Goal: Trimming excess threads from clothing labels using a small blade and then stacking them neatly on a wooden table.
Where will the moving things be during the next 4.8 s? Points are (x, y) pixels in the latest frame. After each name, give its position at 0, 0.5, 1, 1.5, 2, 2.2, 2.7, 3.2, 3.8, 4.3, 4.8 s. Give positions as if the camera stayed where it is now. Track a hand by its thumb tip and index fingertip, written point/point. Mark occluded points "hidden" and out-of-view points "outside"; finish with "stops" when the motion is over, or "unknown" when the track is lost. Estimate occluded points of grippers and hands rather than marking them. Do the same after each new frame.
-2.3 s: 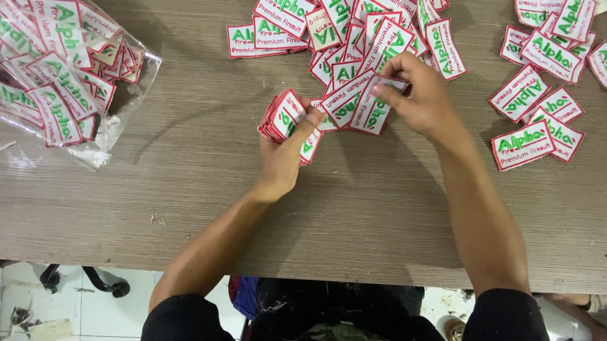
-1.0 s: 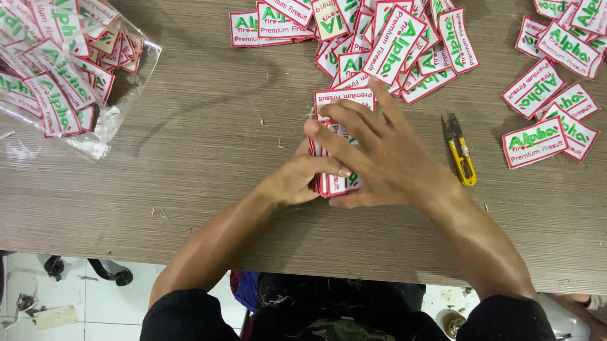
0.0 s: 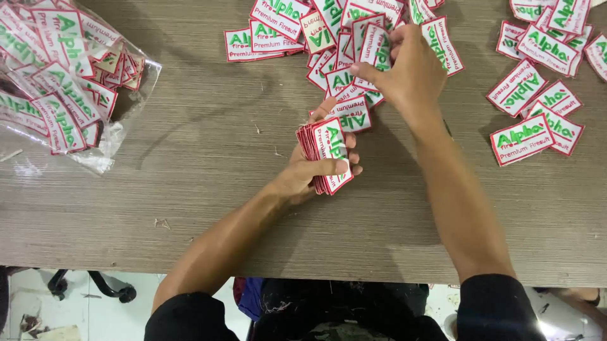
stack of red-edged Alpha labels: (326, 155) (313, 148) (305, 139) (315, 139) (319, 140) (317, 142) (331, 164) (337, 174) (336, 167) (291, 132) (310, 147)
small bunch of Alpha labels: (376, 53) (371, 56) (361, 116) (387, 118) (398, 111) (369, 138) (344, 165) hidden hidden hidden hidden
small bunch of Alpha labels: hidden hidden hidden hidden (343, 105) (343, 105) (343, 105) (343, 105) (343, 105) (350, 102) (357, 92)
left hand: (346, 167)/(329, 100) (337, 158)/(319, 93) (331, 133)/(311, 87) (325, 137)/(331, 130) (335, 142)/(339, 129) (336, 146)/(341, 129) (341, 174)/(354, 159) (355, 188)/(347, 109) (346, 172)/(359, 150) (309, 135)/(288, 91) (337, 153)/(327, 110)
right hand: (349, 69)/(394, 42) (357, 66)/(382, 49) (358, 125)/(363, 104) (381, 119)/(392, 90) (388, 105)/(394, 98) (366, 136)/(373, 134) (336, 224)/(327, 124) (351, 253)/(320, 137) (364, 242)/(317, 127) (363, 92)/(362, 81) (380, 83)/(388, 70)

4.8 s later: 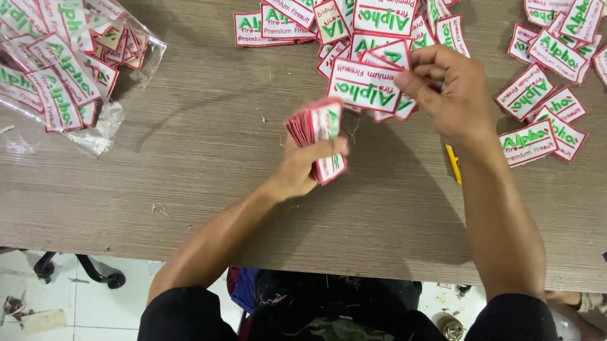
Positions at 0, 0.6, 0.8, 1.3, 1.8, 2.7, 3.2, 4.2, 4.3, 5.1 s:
stack of red-edged Alpha labels: (319, 139) (340, 156) (347, 160) (353, 167) (341, 162) (329, 162) (306, 122) (349, 165) (349, 166) (342, 165)
small bunch of Alpha labels: (372, 85) (368, 112) (377, 116) (391, 120) (458, 87) (396, 101) (389, 107) (365, 163) hidden hidden
left hand: (347, 147)/(338, 102) (361, 175)/(374, 128) (369, 184)/(385, 136) (366, 190)/(388, 149) (359, 181)/(378, 127) (343, 177)/(372, 121) (336, 130)/(315, 87) (352, 179)/(352, 101) (357, 174)/(349, 97) (359, 160)/(357, 126)
right hand: (394, 78)/(403, 65) (518, 19)/(486, 43) (379, 119)/(397, 80) (384, 113)/(391, 102) (504, 52)/(497, 71) (400, 91)/(413, 105) (389, 116)/(402, 99) (356, 220)/(359, 116) (349, 218)/(349, 121) (357, 238)/(336, 113)

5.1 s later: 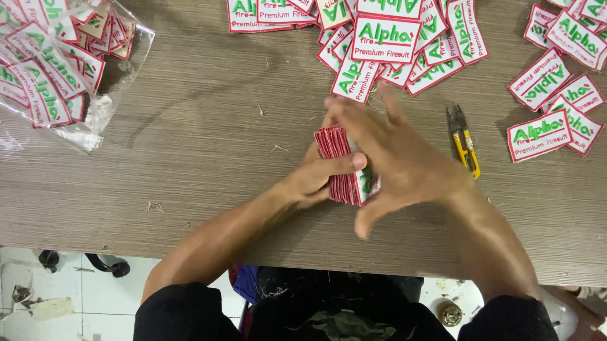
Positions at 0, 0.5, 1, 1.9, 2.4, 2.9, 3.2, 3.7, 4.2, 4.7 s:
stack of red-edged Alpha labels: (345, 165) (334, 146) (329, 141) (309, 125) (317, 134) (279, 101) (325, 142) (340, 147) (331, 150) (337, 153)
small bunch of Alpha labels: (385, 40) (385, 41) (397, 33) (369, 63) (416, 38) (421, 74) (421, 79) (433, 69) (470, 45) (412, 79)
left hand: (363, 159)/(361, 121) (348, 156)/(342, 81) (340, 147)/(341, 80) (314, 130)/(309, 76) (339, 146)/(342, 98) (291, 104)/(279, 50) (345, 163)/(360, 98) (355, 172)/(378, 117) (342, 169)/(371, 113) (351, 176)/(375, 120)
right hand: (361, 241)/(339, 110) (371, 65)/outside (384, 49)/outside (384, 69)/(365, 59) (418, 35)/(430, 12) (425, 75)/(435, 55) (424, 80)/(434, 52) (426, 59)/(431, 40) (472, 48)/(482, 30) (434, 78)/(450, 99)

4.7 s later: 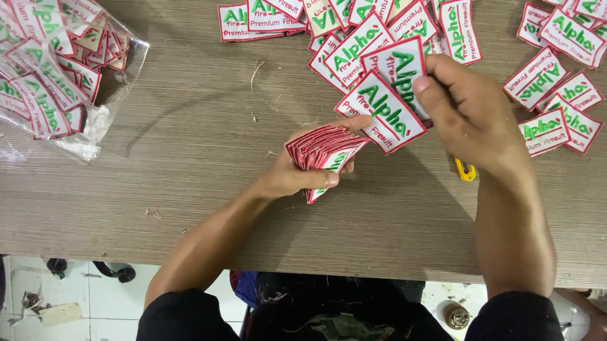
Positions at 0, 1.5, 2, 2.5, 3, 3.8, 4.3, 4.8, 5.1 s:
stack of red-edged Alpha labels: (324, 158) (317, 153) (312, 153) (305, 143) (306, 149) (313, 148) (330, 163) (332, 167) (333, 170)
small bunch of Alpha labels: (398, 83) (371, 100) (370, 89) (341, 118) (341, 123) (362, 129) (341, 160) hidden hidden
left hand: (338, 182)/(362, 124) (325, 168)/(353, 115) (314, 163)/(348, 95) (329, 150)/(337, 121) (330, 157)/(340, 151) (321, 154)/(334, 154) (319, 166)/(353, 159) (343, 175)/(334, 90) (351, 179)/(337, 99)
right hand: (419, 82)/(436, 103) (409, 96)/(409, 47) (391, 96)/(384, 91) (361, 125)/(356, 103) (362, 126)/(364, 92) (377, 122)/(378, 93) (339, 232)/(319, 138) (319, 220)/(319, 135) (336, 214)/(313, 125)

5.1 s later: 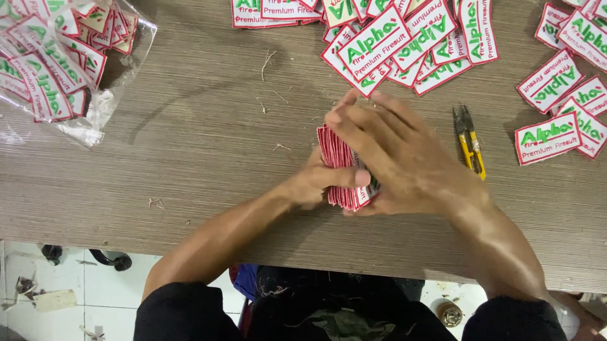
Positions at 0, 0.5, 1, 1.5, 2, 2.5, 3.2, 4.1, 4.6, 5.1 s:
stack of red-edged Alpha labels: (347, 167) (344, 168) (342, 155) (388, 113) (383, 112) (456, 79) (393, 86) (333, 132) (335, 134) (331, 159)
left hand: (367, 177)/(352, 94) (378, 172)/(385, 138) (362, 179)/(331, 70) (304, 131)/(253, 22) (311, 99)/(275, 52) (335, 199)/(357, 165) (381, 316)/(409, 313) (356, 250)/(360, 247) (289, 106)/(289, 104) (297, 104)/(308, 95)
right hand: (347, 212)/(331, 120) (330, 197)/(335, 111) (385, 134)/(403, 49) (406, 150)/(405, 89) (395, 139)/(392, 94) (468, 102)/(486, 62) (404, 103)/(404, 63) (341, 146)/(326, 103) (345, 148)/(336, 111) (350, 168)/(336, 130)

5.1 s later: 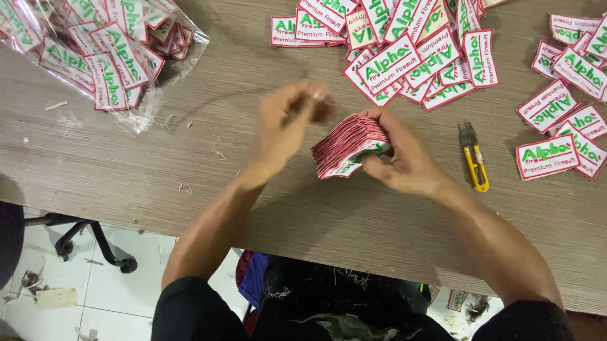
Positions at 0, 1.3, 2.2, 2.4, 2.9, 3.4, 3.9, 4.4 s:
stack of red-edged Alpha labels: (349, 147) (345, 155) (346, 136) (335, 127) (309, 117) (320, 108) (291, 96) (285, 97)
loose pile of Alpha labels: (419, 53) (419, 53) (419, 53) (419, 53) (419, 53) (419, 53) (413, 37) (401, 115)
left hand: (325, 96)/(335, 90) (350, 180)/(327, 155) (334, 159)/(334, 126) (325, 168)/(315, 108) (296, 135)/(286, 80) (307, 134)/(308, 64) (294, 136)/(288, 44) (362, 165)/(366, 111)
right hand: (365, 157)/(355, 122) (351, 158)/(352, 126) (350, 142)/(346, 109) (345, 140)/(330, 111) (327, 119)/(325, 98) (327, 101)/(337, 81) (390, 39)/outside (390, 104)/(399, 77)

